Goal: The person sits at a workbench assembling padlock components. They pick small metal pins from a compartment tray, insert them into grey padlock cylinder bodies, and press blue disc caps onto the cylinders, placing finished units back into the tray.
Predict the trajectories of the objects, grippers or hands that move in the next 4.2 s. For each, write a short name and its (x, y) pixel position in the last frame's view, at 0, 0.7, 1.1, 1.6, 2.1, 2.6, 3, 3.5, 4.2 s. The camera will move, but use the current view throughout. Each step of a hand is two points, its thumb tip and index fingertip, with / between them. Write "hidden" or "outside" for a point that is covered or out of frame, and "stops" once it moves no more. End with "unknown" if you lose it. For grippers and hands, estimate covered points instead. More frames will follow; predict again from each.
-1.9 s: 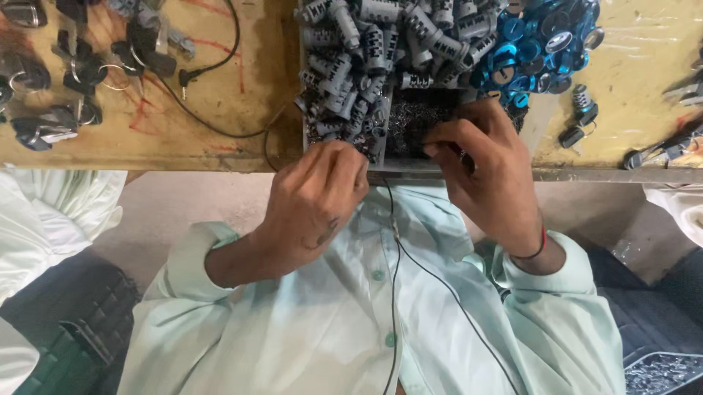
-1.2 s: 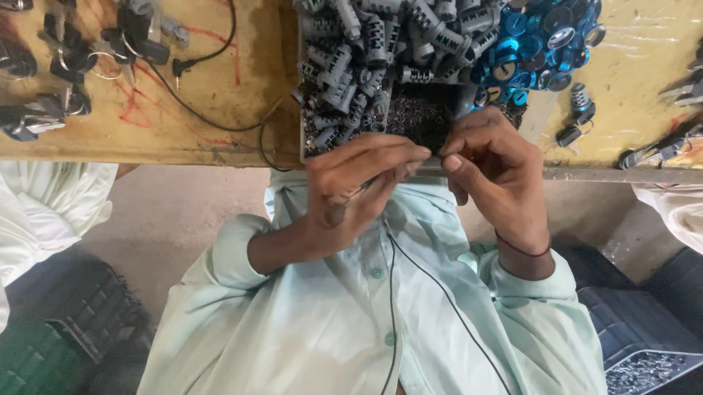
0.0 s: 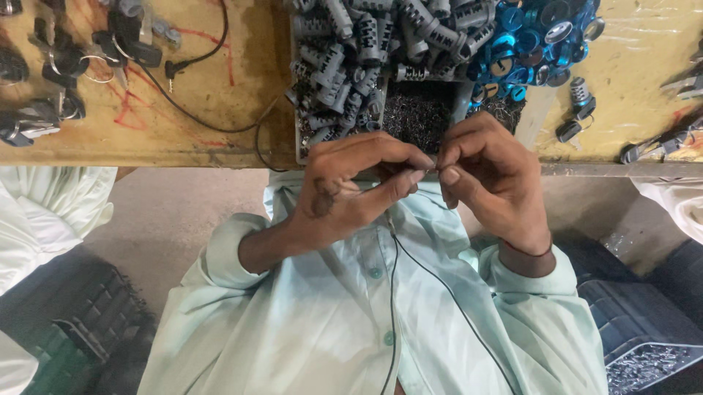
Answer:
tiny metal lock shutter with spring: (434, 169) (430, 174) (426, 173) (420, 172) (416, 181) (410, 172) (404, 165) (411, 166) (418, 171)
left hand: (413, 175)/(425, 161) (417, 179)/(427, 159) (410, 190)/(425, 178) (408, 176)/(421, 157) (401, 182)/(416, 167) (384, 176)/(397, 165) (385, 163)/(397, 152) (400, 169)/(406, 143) (409, 175)/(413, 164)
right hand: (445, 169)/(447, 163) (440, 174)/(435, 172) (432, 183)/(429, 184) (430, 175)/(429, 166) (428, 185)/(426, 182) (417, 176)/(415, 172) (415, 168)/(420, 158) (421, 173)/(431, 162) (490, 132)/(495, 122)

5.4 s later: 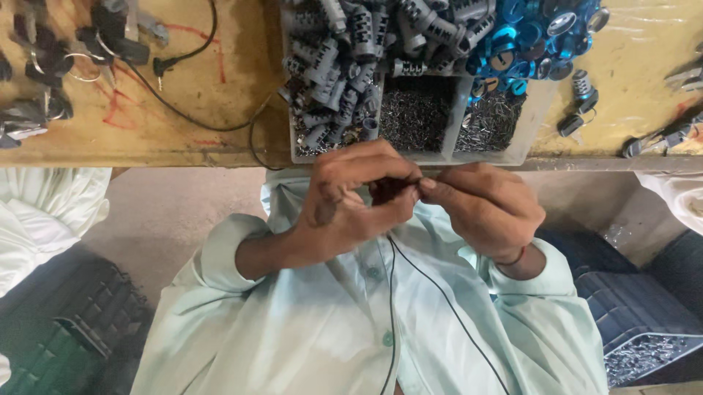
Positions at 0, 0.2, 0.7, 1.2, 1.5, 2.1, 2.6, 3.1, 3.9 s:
grey slotted lock cylinder: hidden hidden (412, 174) (428, 181) (428, 173) (425, 177) (427, 160) (433, 174) (443, 196)
left hand: (412, 194)/(416, 180) (406, 218)/(410, 207) (390, 208)/(394, 202) (405, 191)/(397, 185) (411, 189)/(399, 186) (413, 186)/(399, 186) (420, 184)/(418, 168) (426, 216)/(431, 203) (433, 199)/(423, 203)
right hand: (428, 188)/(435, 188) (428, 213)/(432, 192) (415, 186)/(421, 165) (428, 182)/(431, 163) (435, 168)/(422, 168) (434, 181)/(430, 173) (440, 173)/(435, 155) (483, 125)/(491, 120) (466, 202)/(456, 190)

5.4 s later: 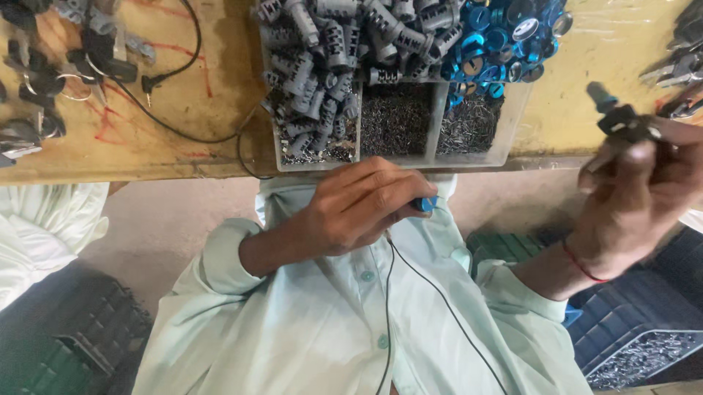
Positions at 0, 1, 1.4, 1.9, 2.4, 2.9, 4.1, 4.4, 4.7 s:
black keys on a ring with a lock cylinder attached: (623, 123) (453, 169) (427, 172) (424, 178) hidden hidden hidden hidden hidden
grey slotted lock cylinder: (416, 204) (402, 204) (397, 202) (406, 196) hidden hidden hidden hidden hidden
left hand: (427, 210)/(425, 186) (423, 220)/(411, 189) (410, 226)/(407, 197) (407, 219)/(407, 193) (333, 174)/(330, 160) (323, 159)/(328, 149) (331, 158)/(334, 132) (325, 155)/(330, 139) (328, 163)/(333, 132)
right hand: (620, 142)/(639, 131) (461, 195)/(495, 190) (459, 196)/(471, 176) (416, 222)/(449, 179) (423, 143)/(439, 116) (408, 141)/(409, 124) (407, 136)/(409, 126) (401, 134)/(409, 125) (400, 132)/(408, 124)

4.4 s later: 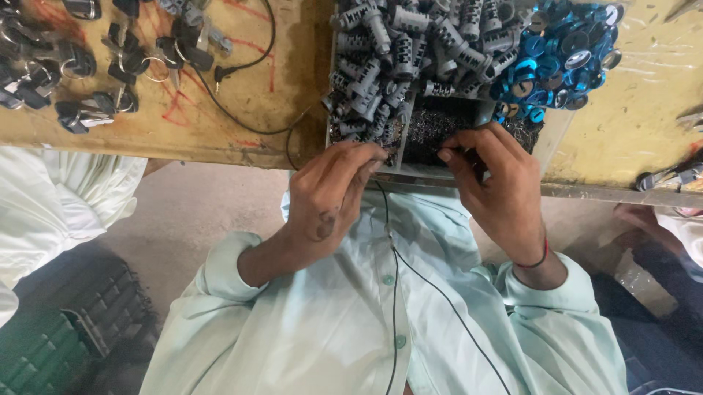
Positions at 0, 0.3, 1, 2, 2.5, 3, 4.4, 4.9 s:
tiny metal lock shutter with spring: hidden hidden (449, 189) (444, 178) (441, 173) (447, 184) (456, 193) (441, 203)
left hand: (373, 164)/(382, 149) (376, 172)/(387, 144) (432, 192)/(443, 175) (433, 194)/(444, 183) (431, 180)/(436, 160) (441, 190)/(444, 174) (444, 191)/(450, 182) (433, 208)/(438, 195)
right hand: (445, 154)/(455, 146) (444, 151)/(453, 145) (461, 188)/(444, 189) (453, 191)/(449, 185) (453, 182)/(456, 174) (456, 186)/(468, 155) (454, 188)/(474, 185) (447, 205)/(461, 194)

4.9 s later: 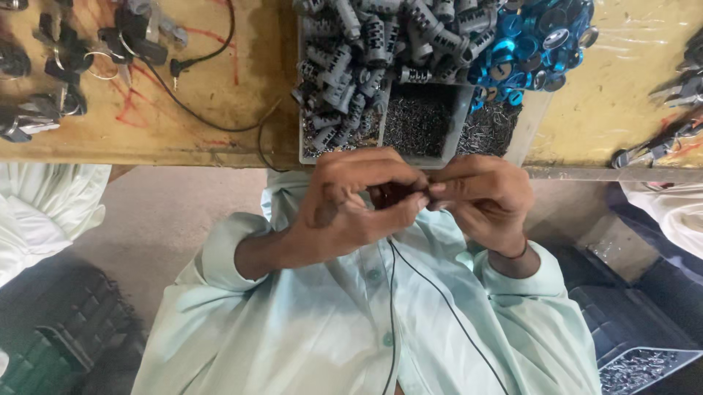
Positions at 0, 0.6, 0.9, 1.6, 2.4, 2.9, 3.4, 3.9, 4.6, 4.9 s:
grey slotted lock cylinder: hidden hidden (384, 106) (431, 182) (418, 172) (426, 192) (437, 203) (437, 210) (436, 226) (433, 225)
blue disc cap: hidden hidden hidden hidden hidden (483, 106) (450, 206) (446, 214) (475, 221) (442, 225)
tiny metal lock shutter with spring: (426, 194) (406, 245) (410, 237) (420, 188) hidden hidden hidden hidden hidden hidden
left hand: (418, 201)/(423, 187) (399, 252)/(401, 244) (398, 244)/(403, 236) (412, 197)/(410, 193) (409, 180)/(403, 175) (421, 200)/(425, 183) (433, 216)/(434, 202) (435, 220)/(444, 197) (427, 235)/(432, 218) (427, 233)/(424, 217)
right hand: (432, 194)/(445, 183) (405, 152)/(410, 137) (386, 124)/(399, 99) (445, 177)/(431, 169) (447, 187)/(422, 159) (490, 121)/(491, 106) (462, 210)/(464, 194) (457, 208)/(468, 208) (489, 210)/(495, 200) (457, 220)/(466, 215)

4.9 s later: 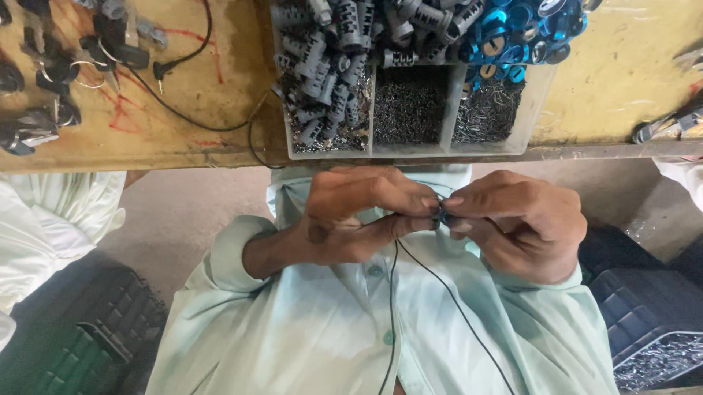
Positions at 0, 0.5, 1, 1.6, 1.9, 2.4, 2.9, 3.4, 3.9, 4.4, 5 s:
grey slotted lock cylinder: (429, 215) (429, 225) (429, 219) (427, 193) (420, 186) (425, 179) (429, 172) (436, 170) (524, 108) (608, 49) (611, 47)
blue disc cap: (443, 214) (461, 230) (474, 139) (451, 203) (428, 191) (431, 185) (435, 178) (444, 173) (526, 117) (603, 64) (604, 61)
black-headed keys on a ring: hidden hidden hidden hidden hidden hidden hidden (479, 178) (535, 130) (591, 82) (587, 93)
left hand: (425, 224)/(419, 208) (416, 226)/(416, 207) (423, 244)/(431, 234) (419, 198)/(414, 205) (411, 212)/(402, 211) (417, 213)/(446, 190) (429, 183)/(442, 160) (424, 177)/(440, 152) (411, 202)/(431, 175) (337, 171)/(346, 129) (353, 150)/(344, 146)
right hand: (459, 208)/(467, 203) (470, 219)/(484, 209) (476, 143)/(481, 127) (464, 204)/(452, 185) (437, 200)/(440, 151) (436, 214)/(457, 170) unknown

